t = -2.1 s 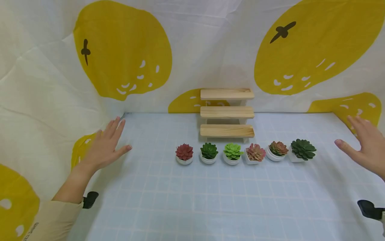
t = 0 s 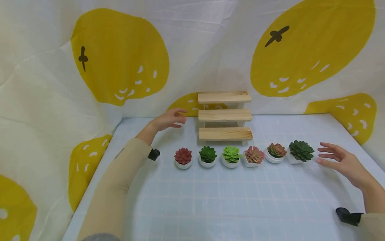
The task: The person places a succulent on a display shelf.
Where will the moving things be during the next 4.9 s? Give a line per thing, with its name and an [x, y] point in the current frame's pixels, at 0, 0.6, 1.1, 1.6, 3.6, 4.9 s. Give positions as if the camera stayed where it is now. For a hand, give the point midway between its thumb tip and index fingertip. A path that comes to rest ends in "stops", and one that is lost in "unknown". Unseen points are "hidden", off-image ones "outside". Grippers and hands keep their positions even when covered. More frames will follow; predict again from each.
dark green succulent in white square pot: [300, 153] [300, 153] [300, 153] [300, 152] hidden [280, 111]
left hand: [186, 116] [197, 113] [200, 113] stops
right hand: [319, 150] [314, 153] [311, 154] [305, 155] unknown

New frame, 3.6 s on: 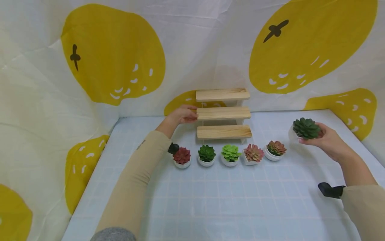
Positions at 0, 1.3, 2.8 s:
dark green succulent in white square pot: hidden [279, 109] [238, 91]

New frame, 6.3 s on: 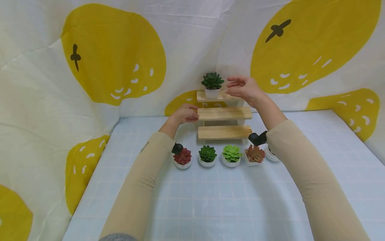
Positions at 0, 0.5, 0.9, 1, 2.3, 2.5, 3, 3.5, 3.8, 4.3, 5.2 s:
right hand: [227, 85] [238, 85] [259, 89] [262, 90] [293, 122] [295, 126] [294, 138] [290, 145] [285, 151] [281, 152] [274, 150]

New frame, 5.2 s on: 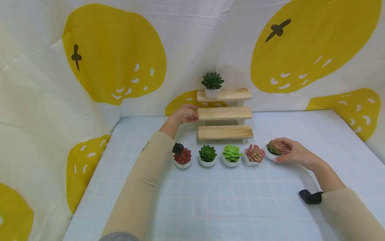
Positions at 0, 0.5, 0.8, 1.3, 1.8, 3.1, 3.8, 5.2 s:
red-green succulent in round ribbed white pot: [276, 150] [275, 146] [275, 143] [276, 137] [276, 129] [270, 105] [253, 95] [238, 88]
right hand: [274, 150] [274, 147] [275, 143] [277, 136] [277, 129] [269, 104] [253, 93] [237, 85]

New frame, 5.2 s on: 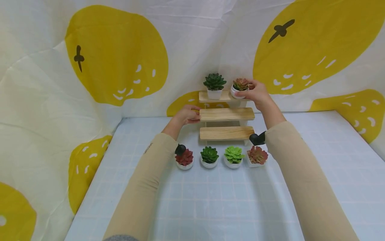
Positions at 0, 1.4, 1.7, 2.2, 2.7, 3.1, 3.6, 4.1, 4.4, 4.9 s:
right hand: [240, 86] [253, 89] [257, 93] [264, 108] [264, 130] [266, 143] [266, 152] [259, 157] stops

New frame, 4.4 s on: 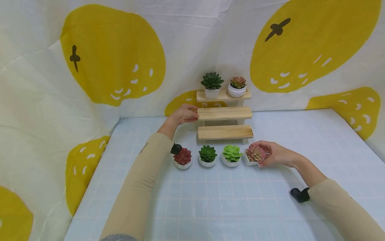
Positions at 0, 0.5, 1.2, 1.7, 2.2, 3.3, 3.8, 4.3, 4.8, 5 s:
pink succulent in white square pot: [254, 155] [254, 155] [254, 148] [252, 140] [246, 132] [227, 111] [220, 107] [215, 106] stops
right hand: [256, 156] [255, 156] [256, 150] [253, 142] [247, 133] [227, 112] [220, 109] [216, 108] stops

